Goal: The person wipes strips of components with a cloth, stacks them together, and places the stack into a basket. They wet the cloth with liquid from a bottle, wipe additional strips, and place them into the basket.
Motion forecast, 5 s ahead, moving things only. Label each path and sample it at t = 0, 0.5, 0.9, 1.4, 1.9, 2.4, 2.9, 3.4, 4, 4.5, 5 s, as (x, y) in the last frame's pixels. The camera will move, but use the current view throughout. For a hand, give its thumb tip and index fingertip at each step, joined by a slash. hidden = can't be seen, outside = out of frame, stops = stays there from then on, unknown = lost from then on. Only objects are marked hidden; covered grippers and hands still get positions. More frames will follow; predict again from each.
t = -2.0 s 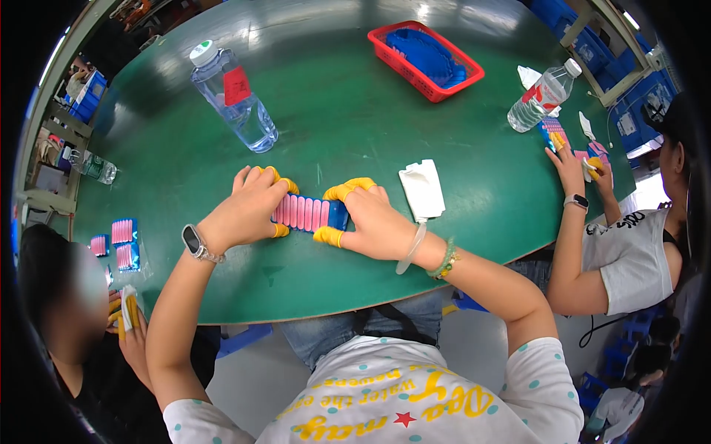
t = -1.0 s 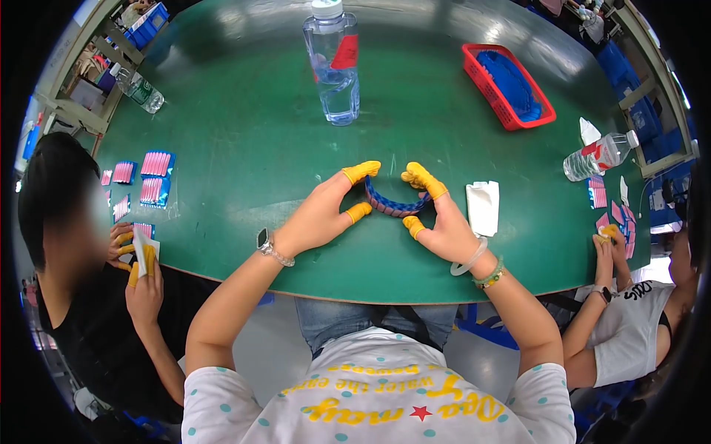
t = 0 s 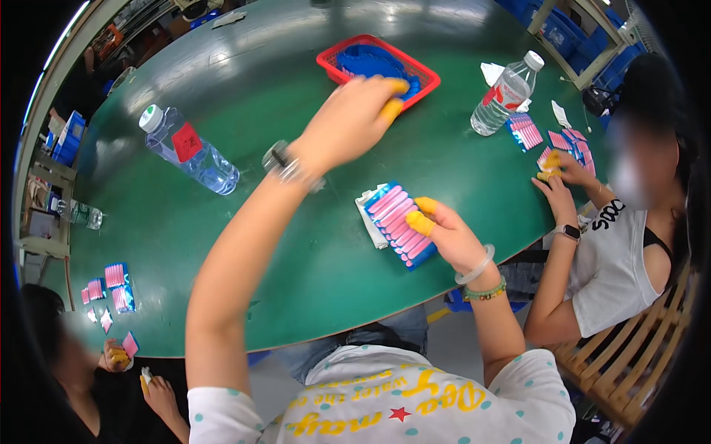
blue strip stack with pink components: (400, 225) (431, 229) (434, 224) (446, 209) (467, 159) (475, 168) (398, 64) (400, 85) (400, 95) (390, 94) hidden
pile of blue strips: (372, 63) (372, 63) (372, 63) (359, 55) (362, 58) (356, 58) (357, 57) (358, 60) (374, 62) (384, 65) (368, 69)
left hand: (395, 114)/(402, 92) (427, 80)/(421, 75) (426, 81)/(417, 72) (404, 89)/(413, 68) (406, 83)/(422, 77) (405, 87)/(407, 74) (389, 92)/(389, 51) (375, 91)/(402, 57) (380, 83)/(394, 84) (375, 81)/(383, 74) (400, 123)/(386, 87)
right hand: (405, 218)/(394, 210) (440, 219)/(429, 213) (447, 215)/(435, 209) (458, 201)/(447, 192) (483, 157)/(471, 144) (491, 164)/(481, 154) (422, 69)/(418, 56) (417, 80)/(410, 72) (414, 87)/(412, 72) (401, 99)/(407, 70) (397, 92)/(394, 62)

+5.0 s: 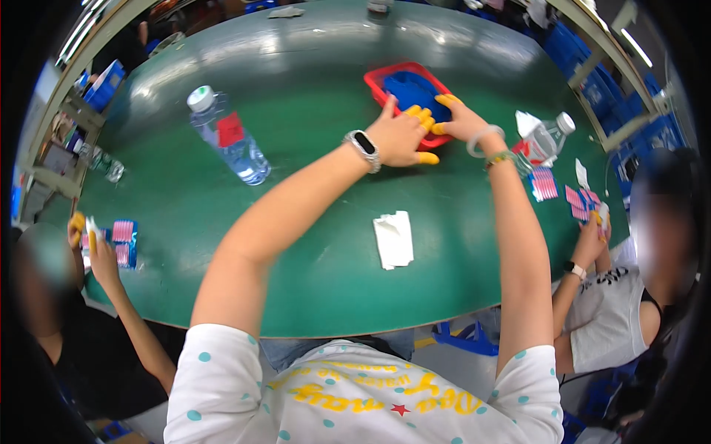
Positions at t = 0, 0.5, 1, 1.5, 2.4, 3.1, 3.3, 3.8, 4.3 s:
folded white cloth: (393, 240) (393, 240) (393, 240) (393, 240) (393, 240) (393, 240) (393, 240) (370, 248) (384, 253)
left hand: (433, 157)/(426, 120) (387, 219)/(373, 166) unknown

